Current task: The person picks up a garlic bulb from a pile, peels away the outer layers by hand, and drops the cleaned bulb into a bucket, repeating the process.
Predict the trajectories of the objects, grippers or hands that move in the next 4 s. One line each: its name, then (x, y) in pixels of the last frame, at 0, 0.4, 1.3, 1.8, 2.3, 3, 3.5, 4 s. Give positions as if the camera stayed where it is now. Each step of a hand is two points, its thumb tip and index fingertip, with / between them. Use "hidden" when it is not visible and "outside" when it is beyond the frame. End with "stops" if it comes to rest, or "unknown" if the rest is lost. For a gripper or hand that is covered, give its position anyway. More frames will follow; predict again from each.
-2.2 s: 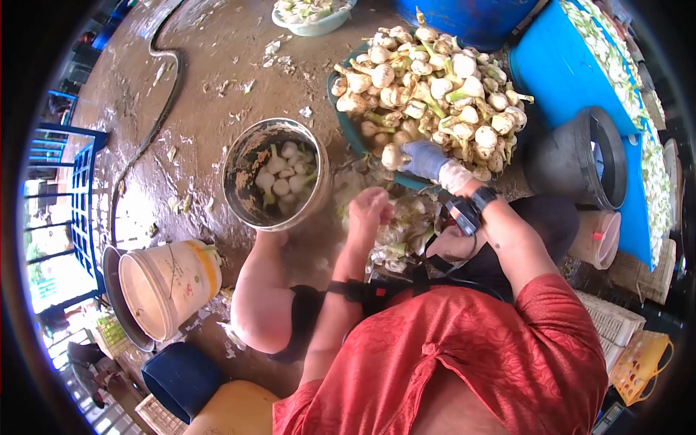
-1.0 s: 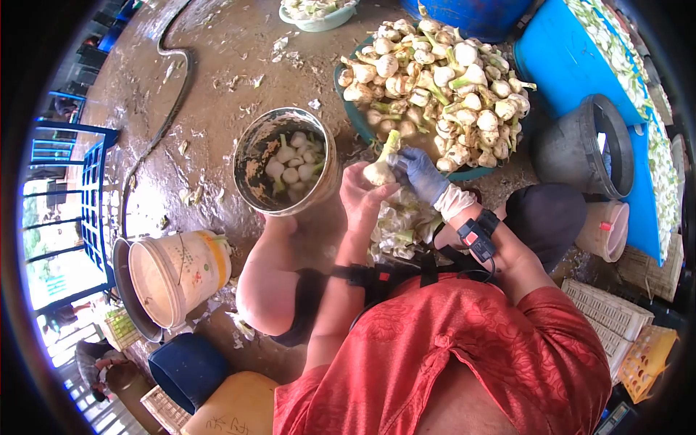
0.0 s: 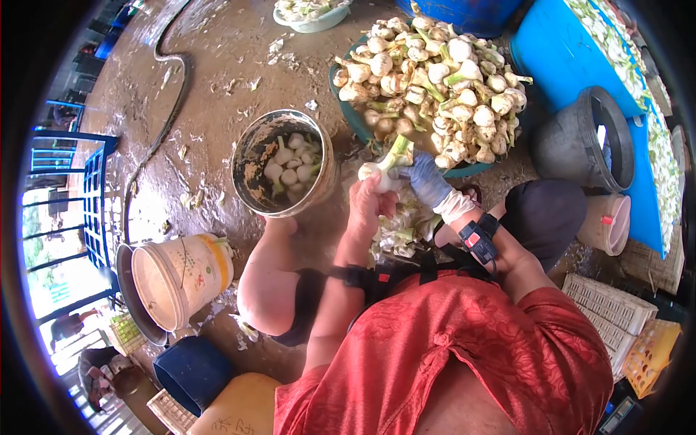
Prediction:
garlic bulb with thick green stem: (375, 175) (378, 168) (373, 178) (383, 179) (366, 184) (364, 178) (425, 183) hidden
left hand: (373, 172)/(388, 181) (375, 169)/(369, 160) (374, 182)/(366, 167) (384, 190)/(378, 166) (371, 174)/(371, 164) (355, 170)/(366, 160) (364, 183)/(372, 190) (397, 199)/(391, 205)
right hand: (393, 169)/(390, 160) (400, 168)/(396, 164) (404, 148)/(406, 144) (397, 165)/(389, 149) (385, 181)/(378, 163) (388, 208)/(379, 180) (432, 170)/(427, 169) (498, 73)/(490, 64)

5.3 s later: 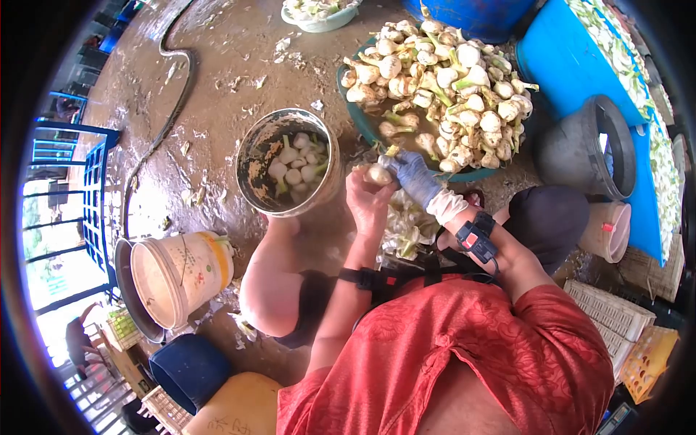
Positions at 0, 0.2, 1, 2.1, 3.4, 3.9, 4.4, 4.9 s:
garlic bulb with pale stem: (380, 173) (376, 175) (376, 179) (363, 186) hidden hidden hidden hidden
garlic bulb with thin stem: hidden (392, 129) (392, 129) (392, 129) (390, 127) (370, 159) (365, 177) (377, 178)
left hand: (392, 184)/(372, 168) (391, 187)/(369, 171) (355, 172)/(381, 169) (350, 180)/(362, 158) (331, 163)/(348, 160) (353, 158)/(368, 168) (354, 174)/(360, 167) (391, 190)/(371, 170)
right hand: (381, 158)/(384, 167) (382, 163)/(384, 169) (392, 175)/(391, 166) (419, 196)/(413, 183) (392, 130)/(399, 129) (387, 161)/(387, 151) (402, 200)/(406, 191) (382, 160)/(380, 171)

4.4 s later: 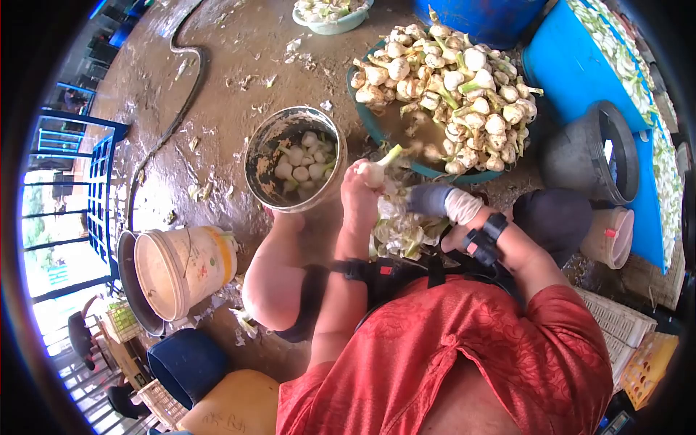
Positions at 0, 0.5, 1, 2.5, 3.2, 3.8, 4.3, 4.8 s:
garlic bulb with thin stem: (372, 174) (384, 176) (386, 180) (391, 183) (379, 180) (369, 180) (372, 190) (279, 168)
left hand: (362, 170)/(367, 164) (397, 188)/(378, 167) (383, 175)/(384, 168) (405, 194)/(388, 172) (370, 172)/(377, 168) (352, 172)/(361, 173) (361, 173)/(368, 174) (280, 181)/(310, 159)
right hand: (408, 199)/(411, 191) (389, 158)/(387, 169) (403, 179)/(401, 171) (405, 174)/(408, 171) (411, 193)/(417, 185) (412, 187)/(413, 180) (391, 201)/(391, 198) (392, 164)/(400, 163)

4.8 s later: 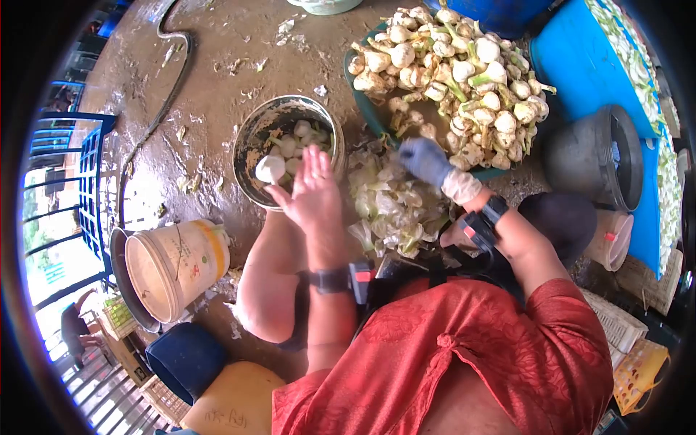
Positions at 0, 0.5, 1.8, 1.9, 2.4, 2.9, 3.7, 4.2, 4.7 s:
garlic bulb with green stem: hidden (386, 114) (384, 176) (391, 181) (386, 178) (385, 181) (394, 186) (412, 189) hidden
small peeling knife: hidden (394, 134) (392, 147) (393, 149) (425, 161) (397, 160) hidden hidden hidden
left hand: (271, 185)/(304, 157) (333, 158)/(345, 153) (390, 186)/(379, 165) (392, 190)/(384, 169) (374, 175)/(379, 158) (395, 183)/(389, 168) (377, 180)/(393, 170) (400, 179)/(395, 177) (403, 172)/(408, 174)
right hand: (393, 161)/(402, 159) (391, 133)/(392, 126) (399, 166)/(402, 164) (404, 164)/(407, 162) (415, 165)/(406, 153) (401, 185)/(402, 177) (428, 154)/(405, 149) (415, 201)/(410, 166) (608, 68)/(601, 61)

